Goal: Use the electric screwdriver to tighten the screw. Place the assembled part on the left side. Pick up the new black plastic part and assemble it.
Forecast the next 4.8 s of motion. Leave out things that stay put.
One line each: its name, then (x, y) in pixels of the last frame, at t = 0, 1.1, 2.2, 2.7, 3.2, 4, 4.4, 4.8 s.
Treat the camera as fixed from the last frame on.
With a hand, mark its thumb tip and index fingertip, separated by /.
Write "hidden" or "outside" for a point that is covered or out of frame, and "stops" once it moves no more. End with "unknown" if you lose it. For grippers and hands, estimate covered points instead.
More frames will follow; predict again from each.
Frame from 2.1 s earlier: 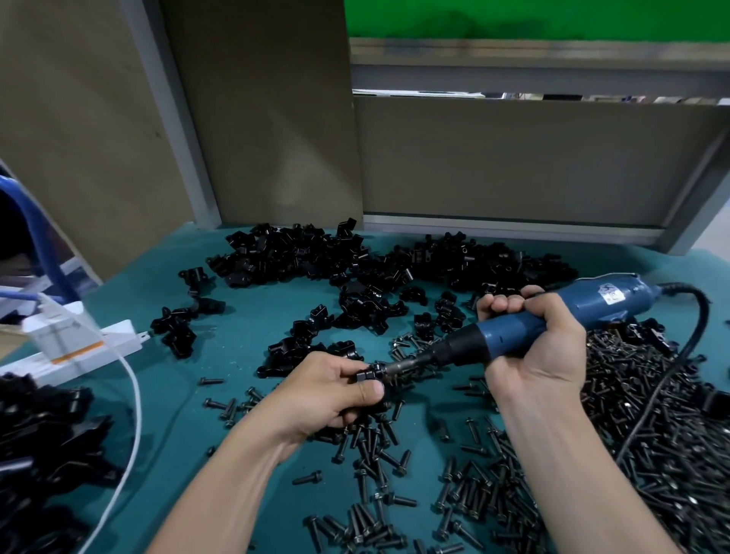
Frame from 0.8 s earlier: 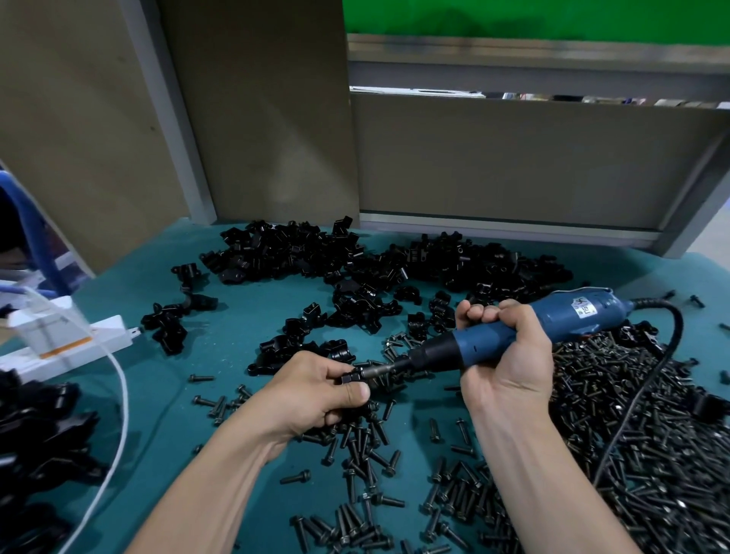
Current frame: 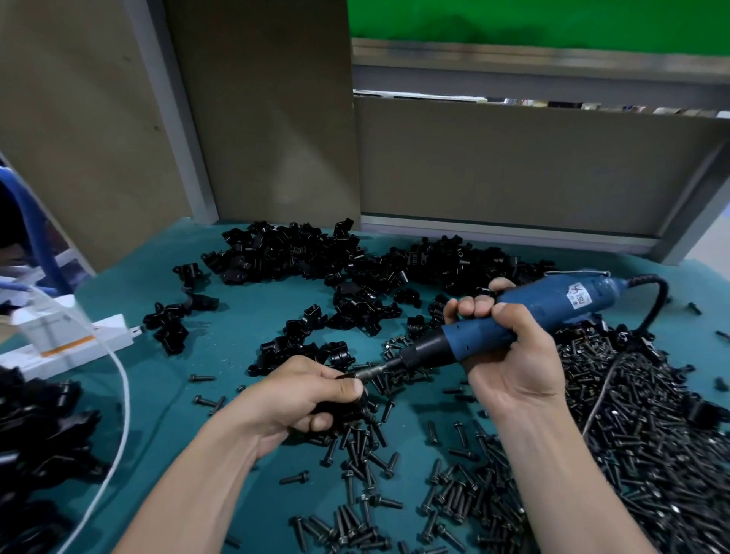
blue electric screwdriver: (493, 328) (387, 387) stops
black plastic part with screws: (340, 396) (287, 330) hidden hidden hidden hidden hidden hidden
black plastic bracket: hidden hidden hidden (345, 297) (356, 306) (368, 331) (339, 334) (337, 348)
left hand: (359, 391)/(359, 406) (301, 307)/(302, 296) outside (285, 329)/(290, 299) (300, 323)/(287, 290) (350, 345)/(357, 315) (350, 336)/(371, 329) (337, 349)/(348, 330)
right hand: (478, 310)/(490, 290) (313, 309)/(290, 340) (151, 344)/(136, 338) (346, 319)/(338, 289) (365, 324)/(348, 309) (381, 347)/(383, 324) (369, 364)/(349, 360) (523, 298)/(501, 290)

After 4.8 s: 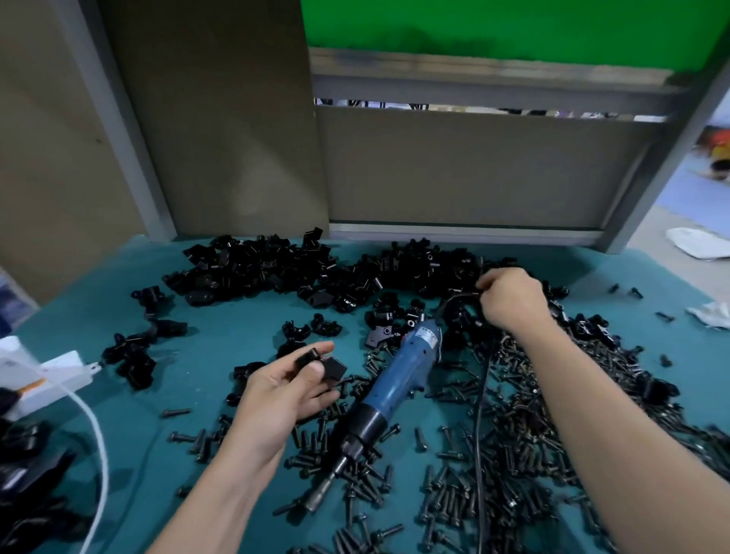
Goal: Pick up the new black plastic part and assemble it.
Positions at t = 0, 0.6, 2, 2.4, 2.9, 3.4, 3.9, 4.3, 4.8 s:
black plastic bracket: (321, 366) (326, 368) (334, 393) (330, 373) (308, 366) (308, 367) (327, 377) stops
small black plastic clamp piece: hidden (466, 310) (348, 368) (345, 358) (318, 356) (317, 360) (338, 369) stops
dark metal screw: hidden hidden hidden hidden hidden hidden (373, 351) (356, 366) (349, 371)
left hand: (320, 366)/(330, 346) (324, 364)/(342, 349) (343, 377)/(350, 361) (343, 363)/(346, 346) (309, 356)/(313, 339) (307, 359)/(311, 344) (335, 381)/(329, 348) (343, 385)/(334, 349) (346, 382)/(337, 353)
right hand: (493, 297)/(472, 291) (466, 330)/(460, 318) (353, 393)/(342, 350) (341, 376)/(341, 344) (354, 390)/(362, 384) (395, 470)/(385, 455) (384, 357)/(374, 354) (368, 364)/(360, 360) (358, 367)/(350, 375)

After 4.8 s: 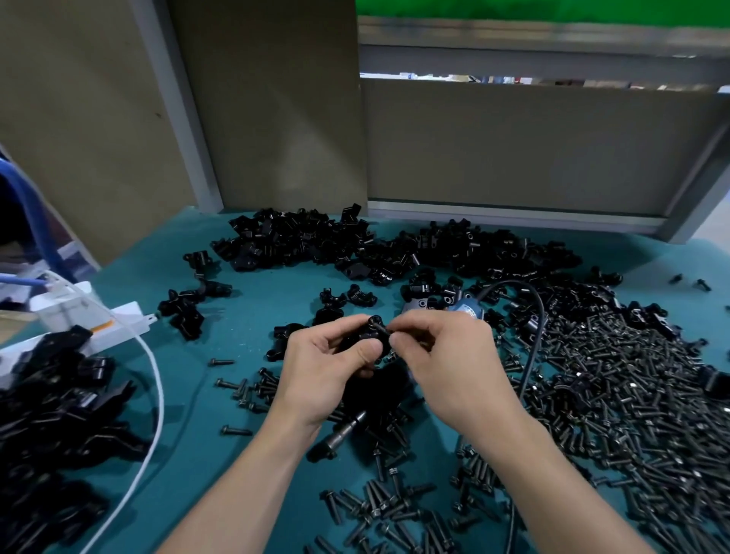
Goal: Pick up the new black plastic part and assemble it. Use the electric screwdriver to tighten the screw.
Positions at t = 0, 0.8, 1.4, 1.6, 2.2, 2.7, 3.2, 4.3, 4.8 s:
blue electric screwdriver: (407, 367) (407, 367) (407, 367) (407, 367) (407, 367) (407, 367) (407, 367) (430, 348) (513, 273)
black plastic bracket: (365, 340) (364, 343) (365, 345) (364, 346) (365, 345) (365, 349) (366, 349) (343, 332) (358, 338)
small black plastic clamp piece: (376, 334) (378, 336) (377, 338) (378, 338) (377, 337) (376, 343) (380, 341) (354, 327) (369, 330)
left hand: (382, 345)/(374, 315) (390, 348)/(379, 311) (387, 350)/(381, 316) (388, 352)/(380, 316) (387, 351)/(378, 320) (390, 354)/(385, 325) (393, 355)/(393, 323) (352, 329)/(334, 305) (373, 340)/(359, 310)
right hand: (395, 331)/(386, 337) (395, 341)/(392, 344) (393, 328)/(395, 352) (395, 331)/(397, 358) (391, 332)/(397, 356) (389, 323)/(402, 360) (392, 323)/(408, 365) (429, 343)/(440, 346) (490, 249)/(500, 259)

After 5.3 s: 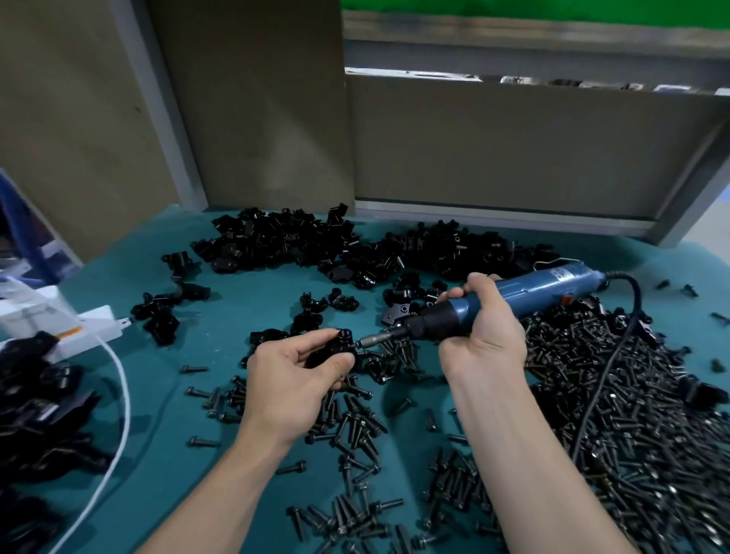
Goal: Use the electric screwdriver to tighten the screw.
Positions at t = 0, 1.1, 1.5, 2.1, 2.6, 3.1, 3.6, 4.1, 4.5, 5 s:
blue electric screwdriver: (485, 307) (479, 301) (477, 303) (483, 283) (484, 307) (462, 317) (408, 325) stops
black plastic bracket: (333, 351) (328, 352) (327, 353) (333, 377) (318, 348) (310, 353) (308, 350) (322, 353) (339, 348) (334, 353)
small black plastic clamp piece: (344, 343) (340, 343) (338, 344) (345, 369) (333, 340) (321, 339) (313, 336) (323, 340) (344, 339) (342, 345)
left hand: (353, 356)/(338, 325) (349, 360)/(333, 328) (348, 362)/(332, 330) (355, 365)/(352, 360) (322, 332)/(340, 337) (323, 335)/(340, 341) (323, 343)/(333, 332) (344, 349)/(346, 332) (369, 365)/(358, 342) (370, 373)/(358, 347)
right hand: (456, 276)/(482, 275) (444, 276)/(473, 272) (442, 278)/(469, 276) (441, 263)/(466, 249) (483, 290)/(491, 284) (452, 330)/(462, 306) (417, 400)/(392, 393) (371, 322)/(377, 326) (372, 345)/(374, 339) (360, 350)/(363, 363)

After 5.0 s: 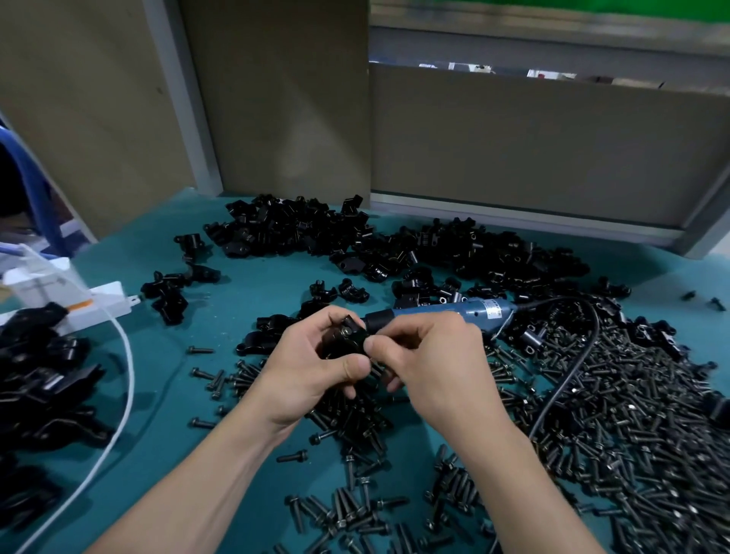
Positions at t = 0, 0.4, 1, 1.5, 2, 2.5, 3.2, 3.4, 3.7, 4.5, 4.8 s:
blue electric screwdriver: (420, 318) (420, 318) (420, 318) (420, 318) (420, 318) (420, 318) (420, 317) (420, 319) (463, 310) (495, 311) (497, 308)
black plastic bracket: (342, 342) (346, 344) (349, 349) (350, 351) (349, 345) (325, 326) (347, 346) (338, 341) (313, 326) (331, 344) (332, 344)
small black plastic clamp piece: (351, 334) (355, 336) (359, 341) (359, 343) (358, 336) (333, 320) (354, 340) (345, 337) (324, 322) (341, 339) (342, 338)
left hand: (378, 365)/(368, 337) (378, 368)/(367, 340) (380, 373)/(370, 343) (379, 376)/(370, 345) (378, 371)/(368, 341) (350, 337)/(335, 314) (369, 359)/(364, 321) (362, 357)/(357, 328) (341, 338)/(334, 314) (358, 363)/(357, 336) (358, 366)/(357, 336)
right hand: (370, 341)/(372, 354) (373, 333)/(386, 370) (377, 343)/(382, 371) (381, 346)/(392, 379) (380, 341)/(386, 375) (438, 331)/(431, 349) (410, 308)/(414, 330) (412, 310)/(416, 328) (457, 303)/(463, 314) (467, 289)/(490, 293) (468, 287)/(496, 288)

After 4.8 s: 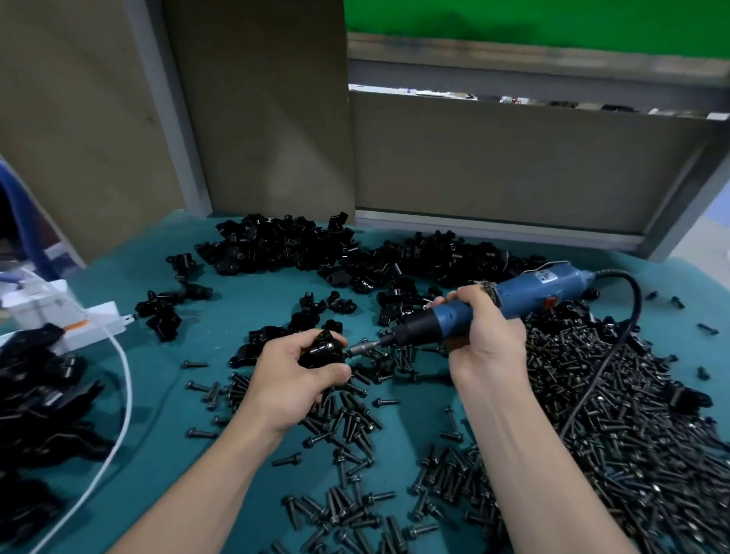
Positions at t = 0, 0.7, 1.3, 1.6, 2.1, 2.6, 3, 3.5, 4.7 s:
blue electric screwdriver: (473, 312) (471, 306) (463, 314) (463, 317) (461, 316) (466, 303) (465, 310) (452, 316) (438, 355)
black plastic bracket: (322, 352) (319, 349) (316, 354) (317, 354) (318, 357) (321, 360) (314, 362) (303, 349) (309, 341)
small black plastic clamp piece: (331, 346) (327, 343) (324, 348) (325, 348) (326, 351) (329, 354) (319, 348) (307, 337) (319, 333)
left hand: (347, 372)/(345, 343) (346, 369)/(343, 335) (344, 372)/(338, 337) (345, 372)/(341, 338) (346, 375)/(343, 342) (349, 373)/(341, 355) (330, 358)/(334, 357) (324, 345)/(324, 343) (309, 323)/(321, 331)
right hand: (446, 294)/(472, 293) (444, 290)/(466, 291) (435, 297)/(458, 296) (434, 299)/(458, 299) (431, 301)/(456, 301) (428, 294)/(453, 283) (449, 282)/(454, 274) (472, 274)/(451, 286) (445, 340)/(443, 323)

